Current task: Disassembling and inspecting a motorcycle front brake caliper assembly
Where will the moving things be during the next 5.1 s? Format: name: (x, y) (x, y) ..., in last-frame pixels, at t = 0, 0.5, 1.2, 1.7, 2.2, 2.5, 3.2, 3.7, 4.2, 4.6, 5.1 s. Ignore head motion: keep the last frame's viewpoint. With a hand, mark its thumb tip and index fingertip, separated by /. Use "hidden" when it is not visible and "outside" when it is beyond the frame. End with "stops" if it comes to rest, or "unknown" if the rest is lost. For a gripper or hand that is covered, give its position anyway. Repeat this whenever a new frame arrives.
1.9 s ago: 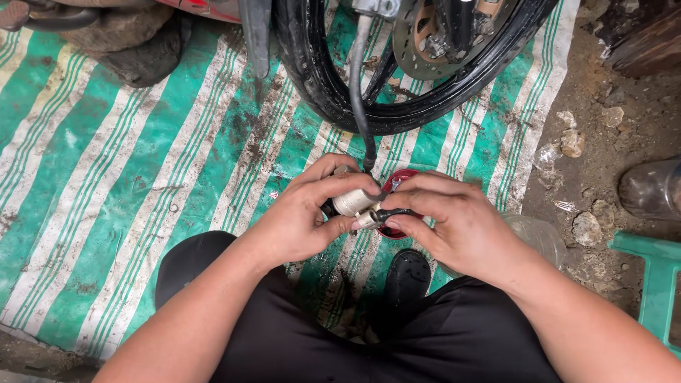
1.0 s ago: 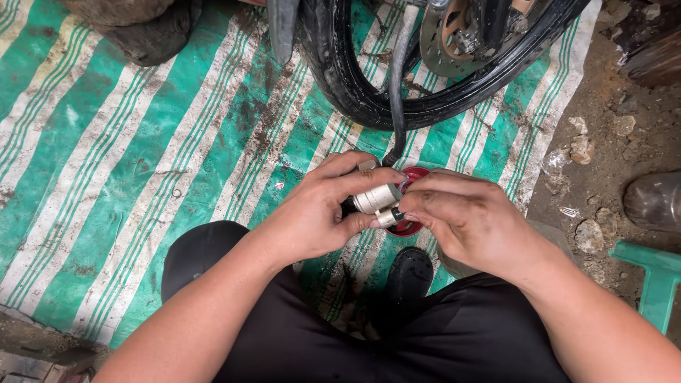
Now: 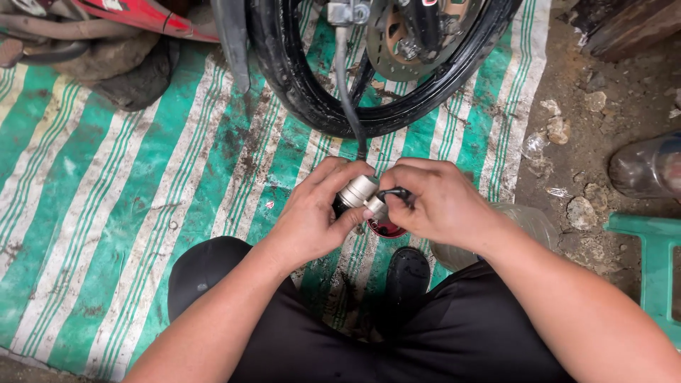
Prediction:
silver brake caliper: (359, 195) (379, 139) (412, 127) (407, 127) (392, 141) (390, 170) (283, 234) (280, 231) (339, 214) (363, 155) (312, 184)
small black rubber pin boot: (394, 193) (432, 144) (431, 138) (429, 132) (406, 149) (428, 138) (323, 219) (337, 192) hidden hidden hidden
left hand: (371, 213)/(373, 169) (369, 139)/(359, 98) (408, 163)/(392, 113) (400, 157)/(391, 113) (372, 157)/(378, 110) (393, 193)/(395, 134) (284, 268)/(284, 188) (285, 267)/(280, 196) (312, 258)/(327, 168) (299, 284)/(292, 275) (377, 268)/(376, 264)
right hand: (393, 198)/(388, 196) (426, 153)/(430, 136) (430, 138)/(437, 134) (429, 137)/(430, 139) (414, 150)/(410, 143) (441, 144)/(424, 120) (337, 228)/(326, 202) (344, 207)/(345, 185) (352, 245)/(340, 190) (370, 180)/(366, 142) (340, 222)/(319, 169)

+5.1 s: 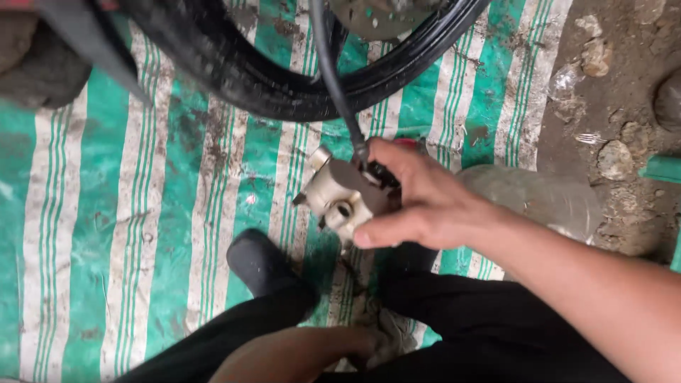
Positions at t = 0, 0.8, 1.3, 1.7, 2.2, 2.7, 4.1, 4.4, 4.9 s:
silver brake caliper: (344, 198) (318, 203) (343, 219) (336, 210) (331, 207) (313, 205) (322, 221) (320, 216) (325, 225)
small black rubber pin boot: hidden hidden hidden hidden (393, 190) (363, 198) (343, 193) (339, 191) (339, 201)
left hand: (390, 288)/(389, 284) (389, 346)/(412, 336) (362, 332)/(367, 317) (359, 259)/(321, 184) (348, 240)/(329, 167) (335, 230)/(322, 163) (321, 209)/(323, 192) (317, 193)/(319, 188) (323, 193)/(327, 201)
right hand: (364, 238)/(352, 184) (331, 223)/(314, 193) (361, 239)/(344, 210) (357, 244)/(352, 206) (404, 202)/(386, 167) (376, 211)/(368, 190) (349, 209)/(341, 191) (349, 207)/(338, 194) (353, 204)/(348, 210)

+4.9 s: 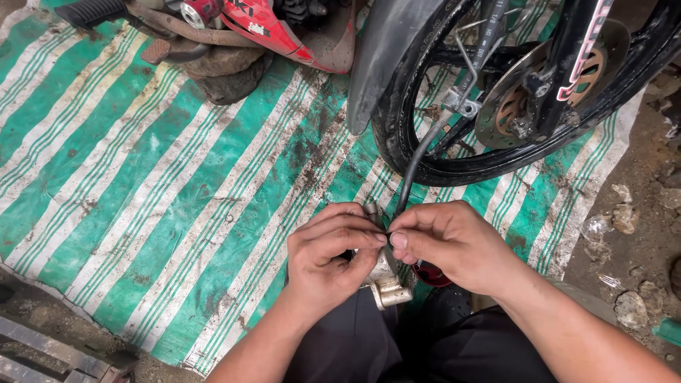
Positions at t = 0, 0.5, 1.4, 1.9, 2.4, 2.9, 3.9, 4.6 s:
small black rubber pin boot: (388, 238) (398, 238) (396, 248) (394, 246) (386, 243) (387, 254) (392, 254) (392, 263)
left hand: (379, 233)/(385, 244) (378, 234)/(382, 246) (373, 266)/(377, 246) (374, 261)/(377, 243) (377, 259)/(379, 244) (373, 271)/(371, 255) (376, 266)/(371, 252) (372, 280)/(367, 261)
right hand: (398, 240)/(390, 244) (395, 259)/(387, 247) (396, 263)/(393, 252) (395, 261)/(389, 250) (388, 254)/(382, 254) (393, 268)/(384, 258) (396, 269)/(388, 259) (392, 277)/(380, 261)

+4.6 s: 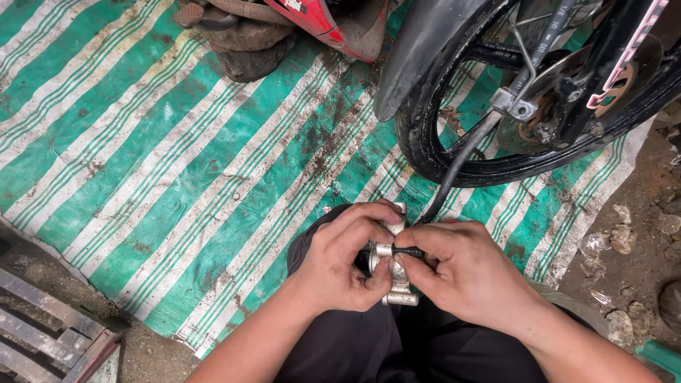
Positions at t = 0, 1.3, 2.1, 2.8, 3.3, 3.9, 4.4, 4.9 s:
silver brake caliper: (392, 262) (395, 263) (391, 260) (394, 258) (390, 260) (389, 257) (378, 249) (373, 252)
small black rubber pin boot: (409, 251) (419, 249) (415, 246) (417, 243) (407, 244) (406, 250) (384, 249) (376, 253)
left hand: (389, 265)/(387, 245) (395, 260)/(408, 244) (392, 256)/(403, 244) (402, 248)/(404, 237) (387, 248)/(395, 234) (389, 257)/(384, 250) (377, 257)/(379, 228) (361, 261)/(365, 247)
right hand: (407, 264)/(396, 248) (412, 259)/(410, 246) (410, 258)/(403, 243) (413, 254)/(409, 237) (408, 259)/(401, 237) (406, 259)/(398, 246) (401, 266)/(388, 249) (382, 263)/(379, 250)

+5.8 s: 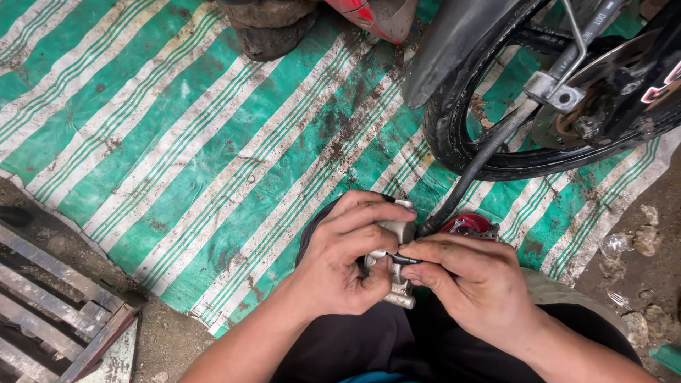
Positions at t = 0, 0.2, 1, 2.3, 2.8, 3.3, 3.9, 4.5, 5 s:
small black rubber pin boot: (402, 259) (403, 255) (409, 244) (407, 241) (398, 240) (403, 242) stops
left hand: (386, 266)/(392, 256) (389, 265)/(397, 253) (401, 251)/(404, 241) (403, 251)/(401, 235) (396, 242)/(403, 231) (401, 244)/(399, 232) (401, 251)/(398, 234) (402, 251)/(396, 240) (394, 259)/(398, 240)
right hand: (413, 272)/(408, 252) (415, 266)/(410, 246) (412, 246)/(412, 225) (417, 247)/(415, 236) (414, 244)/(407, 234) (422, 250)/(413, 229) (415, 245)/(417, 240) (415, 259)/(405, 217) (425, 250)/(415, 238)

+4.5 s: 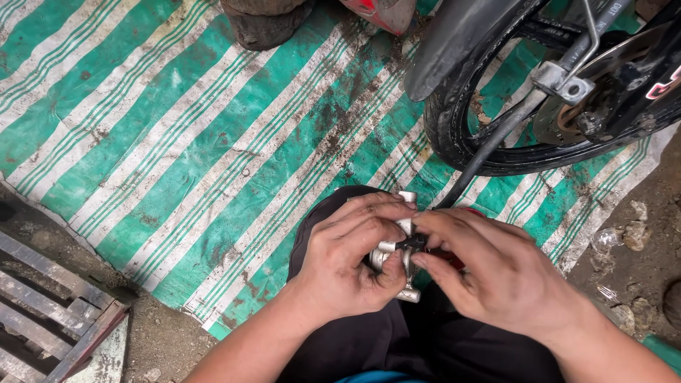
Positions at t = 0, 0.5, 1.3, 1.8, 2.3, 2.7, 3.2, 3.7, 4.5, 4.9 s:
silver brake caliper: (396, 253) (397, 253) (396, 248) (392, 245) (396, 246) (394, 252) (387, 263) (398, 262) (396, 266) (394, 268)
small black rubber pin boot: (413, 244) (408, 245) (406, 249) (408, 251) (417, 247) (412, 250) (408, 256) (417, 256) (411, 260) (409, 262)
left hand: (407, 252)/(401, 241) (398, 259)/(403, 240) (399, 263)/(394, 248) (404, 254)/(403, 241) (397, 253)/(404, 246) (392, 255)/(395, 243) (353, 251)/(376, 249) (369, 259)/(399, 256) (364, 274)/(397, 250) (355, 273)/(391, 259)
right hand: (419, 260)/(411, 216) (430, 251)/(420, 238) (428, 259)/(416, 244) (423, 253)/(414, 239) (422, 254)/(426, 242) (412, 262)/(416, 244) (407, 268)/(410, 254) (415, 268)/(420, 252) (414, 266)/(415, 251) (409, 271)/(411, 255)

